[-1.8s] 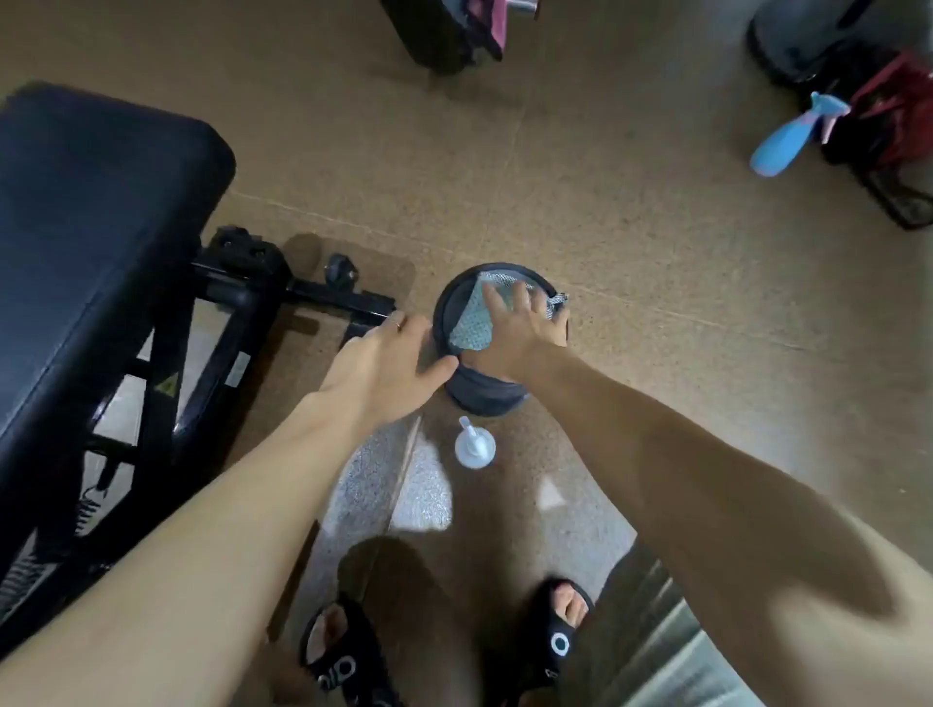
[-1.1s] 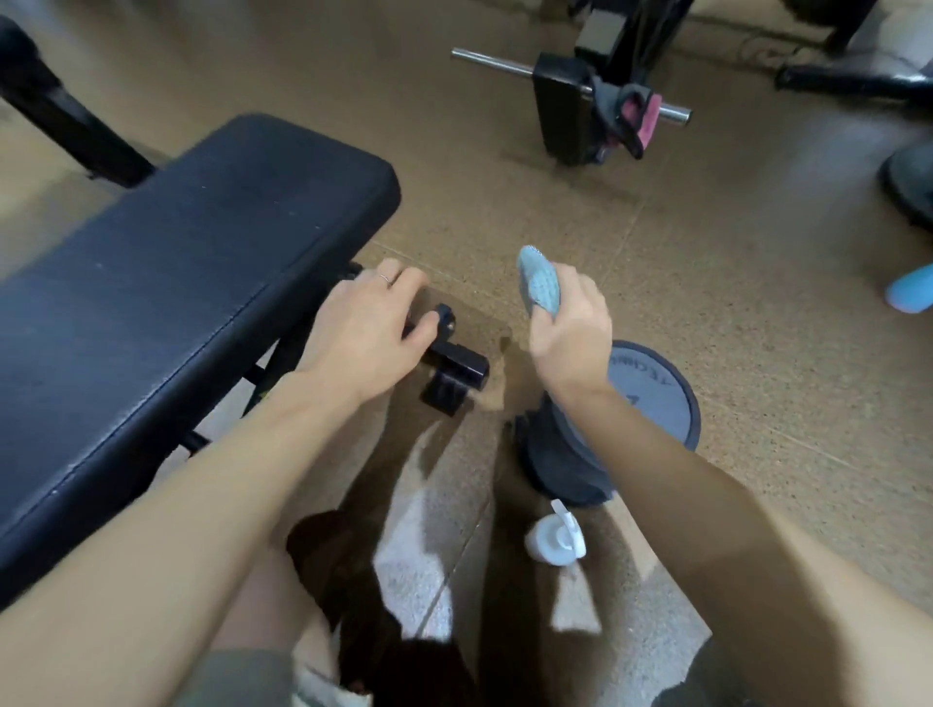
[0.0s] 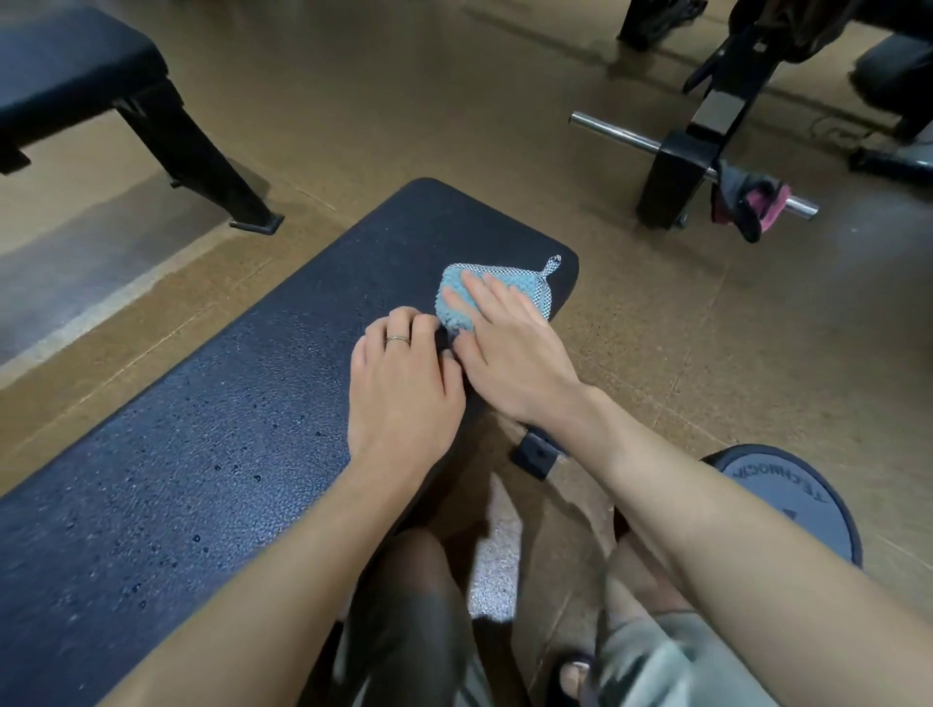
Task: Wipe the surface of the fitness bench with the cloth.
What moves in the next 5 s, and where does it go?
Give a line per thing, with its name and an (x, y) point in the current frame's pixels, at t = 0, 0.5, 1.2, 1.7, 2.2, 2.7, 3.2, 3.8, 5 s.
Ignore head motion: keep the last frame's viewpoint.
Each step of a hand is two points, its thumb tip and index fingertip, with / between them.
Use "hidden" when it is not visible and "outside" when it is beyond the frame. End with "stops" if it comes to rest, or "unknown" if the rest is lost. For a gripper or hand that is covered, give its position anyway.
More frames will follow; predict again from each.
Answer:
light blue mesh cleaning cloth: (493, 297) (484, 272) (502, 293) (487, 301) (430, 349) (372, 339) (425, 189) (344, 255) (132, 537)
left hand: (438, 352)/(427, 334) (434, 352)/(426, 341) (431, 359)/(426, 343) (427, 361)/(422, 347) (366, 408)/(348, 392) (347, 417)/(332, 397) (348, 418)/(329, 406) (304, 441)/(281, 434) outside
right hand: (463, 324)/(452, 283) (461, 305)/(447, 268) (484, 340)/(455, 301) (465, 346)/(436, 312) (422, 411)/(394, 372) (371, 389)/(328, 359) (414, 213)/(391, 190) (318, 301)/(295, 262) (122, 617)/(66, 557)

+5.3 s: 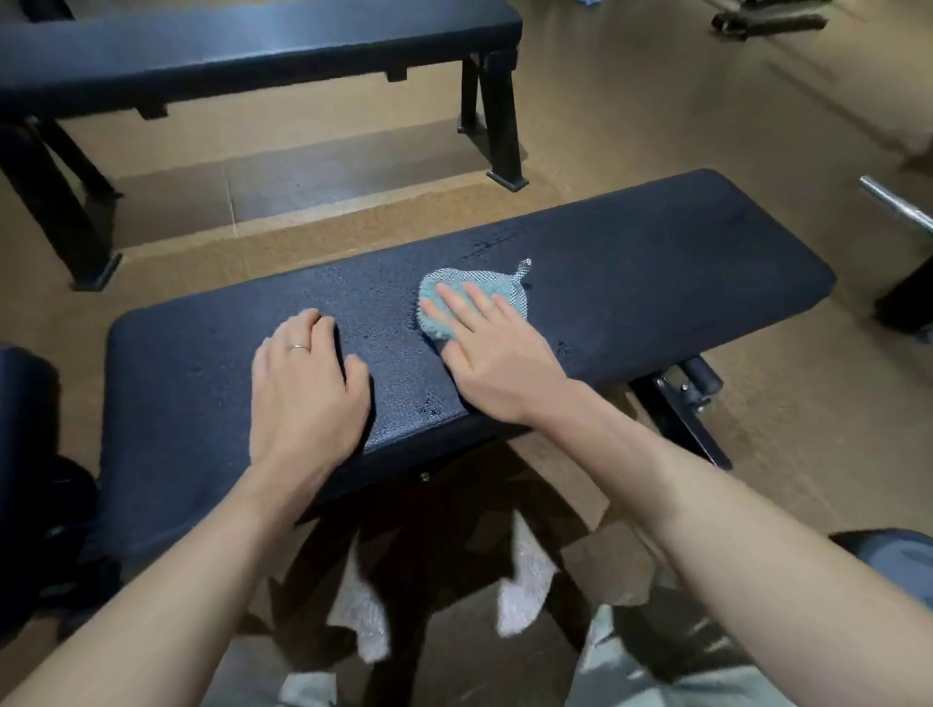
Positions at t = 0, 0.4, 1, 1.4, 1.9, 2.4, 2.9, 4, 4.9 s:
light blue mesh cleaning cloth: (471, 303) (598, 309) (422, 371) (568, 286) (398, 332) (475, 229) (451, 244) (261, 422) (284, 270)
left hand: (344, 356)/(325, 331) (346, 357)/(324, 328) (321, 367)/(307, 332) (321, 371)/(307, 333) (320, 373)/(307, 333) (322, 368)/(309, 329) (319, 369)/(307, 329) (175, 385)/(175, 344) (173, 383)/(175, 343)
right hand: (449, 343)/(431, 301) (552, 330)/(561, 291) (385, 416)/(386, 362) (532, 303)/(544, 269) (367, 370)/(362, 316) (449, 245)/(452, 230) (411, 268)/(422, 232) (212, 489)/(228, 421) (249, 289)/(247, 253)

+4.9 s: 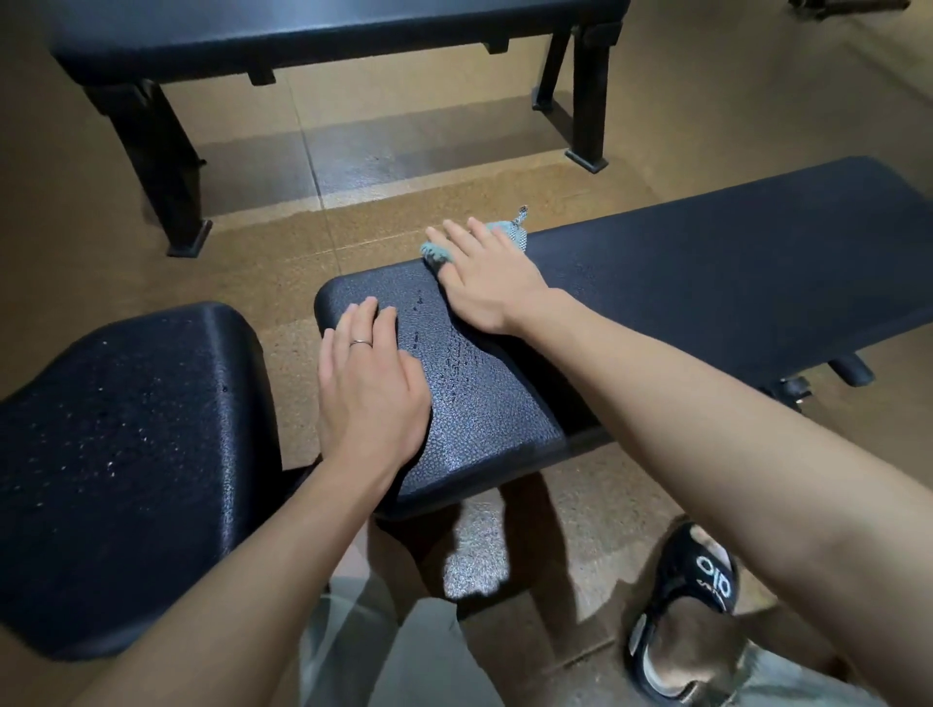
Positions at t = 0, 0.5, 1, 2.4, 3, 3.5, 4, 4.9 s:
light blue mesh cleaning cloth: (475, 245) (620, 234) (486, 374) (388, 282) (441, 261) (349, 360) (371, 434) (439, 230)
left hand: (397, 352)/(383, 314) (398, 354)/(383, 314) (395, 351)/(378, 309) (332, 363)/(328, 330) (334, 367)/(330, 334) (292, 394)/(321, 390) (262, 385)/(300, 372) (419, 295)/(372, 263)
right hand: (447, 263)/(434, 226) (583, 258)/(586, 221) (462, 433)/(449, 378) (366, 318)/(344, 277) (403, 289)/(395, 249) (308, 454)/(319, 408) (346, 521)/(361, 491) (440, 243)/(457, 250)

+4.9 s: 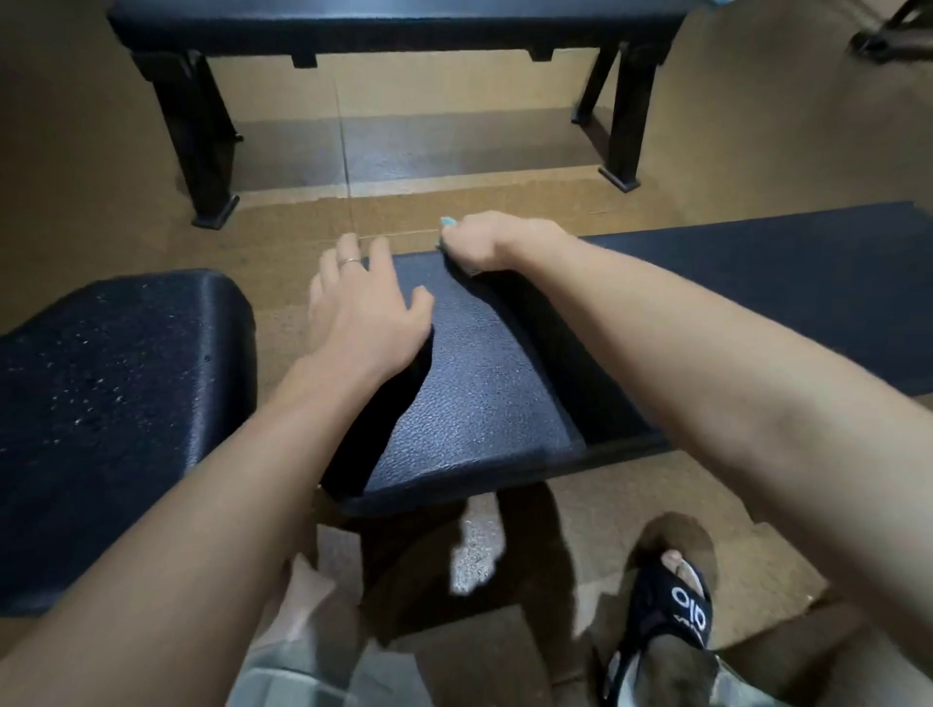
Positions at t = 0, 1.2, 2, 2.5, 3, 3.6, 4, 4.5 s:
light blue mesh cleaning cloth: (450, 226) (795, 203) outside (879, 350) (706, 420) (515, 439) (443, 425) (250, 434)
left hand: (417, 287)/(375, 250) (782, 229)/(715, 227) (782, 222)/(711, 218) (717, 307)/(685, 258) (481, 348)/(460, 302) (387, 340)/(396, 318) (346, 332)/(371, 311) (48, 444)/(37, 422)
right hand: (448, 239)/(468, 249) (812, 195)/(798, 214) outside unknown

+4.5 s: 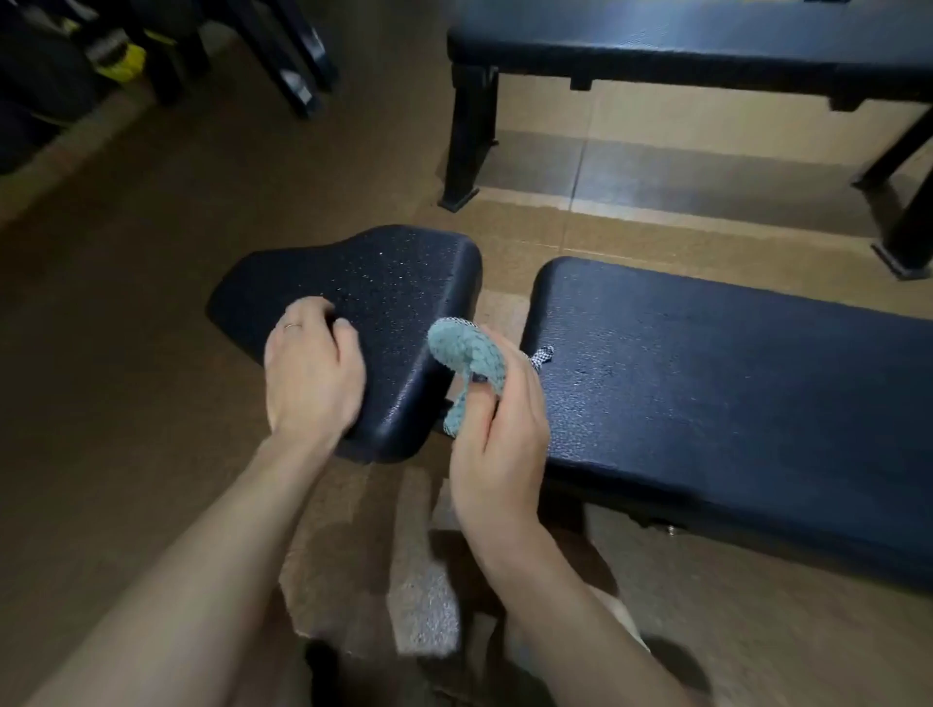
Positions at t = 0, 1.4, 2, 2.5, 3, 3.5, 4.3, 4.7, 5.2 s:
light blue mesh cleaning cloth: (472, 361) (404, 306) (436, 281) (394, 384) (481, 257) (407, 222) (324, 367) (326, 313) (419, 276)
left hand: (341, 320)/(335, 304) (331, 325)/(344, 314) (332, 330)/(344, 313) (332, 327)/(345, 315) (299, 264)/(321, 251) (283, 255)/(317, 248) (279, 259)/(299, 252) (279, 262)/(299, 252) (268, 253)/(293, 243)
right hand: (487, 379)/(482, 333) (353, 327)/(391, 291) (420, 307)/(438, 268) (374, 409)/(400, 360) (470, 269)/(476, 272) (378, 220)/(392, 237) (276, 407)/(299, 352) (271, 339)/(308, 303) (379, 296)/(399, 255)

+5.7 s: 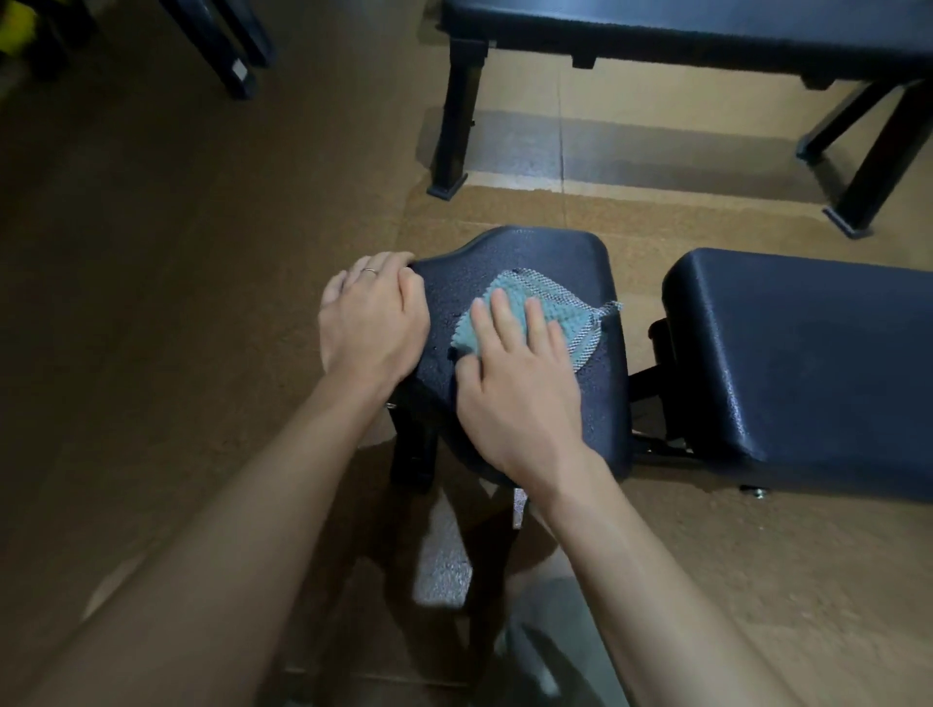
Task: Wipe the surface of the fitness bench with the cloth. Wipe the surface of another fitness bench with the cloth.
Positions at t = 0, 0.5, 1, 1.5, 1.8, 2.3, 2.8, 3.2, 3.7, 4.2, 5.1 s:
light blue mesh cleaning cloth: (528, 318) (471, 366) (542, 441) (617, 451) (482, 441) (379, 297) (499, 243) (415, 275) (383, 308) (285, 105) outside
left hand: (397, 272)/(408, 256) (397, 268)/(413, 254) (394, 274)/(412, 259) (391, 280)/(413, 261) (383, 273)/(416, 251) (347, 259)/(373, 295) (366, 256)/(392, 263) (344, 248)/(375, 271) (335, 247)/(385, 297) outside/(324, 15) outside
right hand: (467, 353)/(479, 299) (410, 399)/(428, 344) (487, 441)/(536, 409) (588, 462)/(646, 457) (426, 414)/(487, 412) (311, 332)/(342, 287) (456, 245)/(479, 220) (357, 291)/(388, 254) (346, 365)/(345, 299) (280, 83)/(289, 64) outside

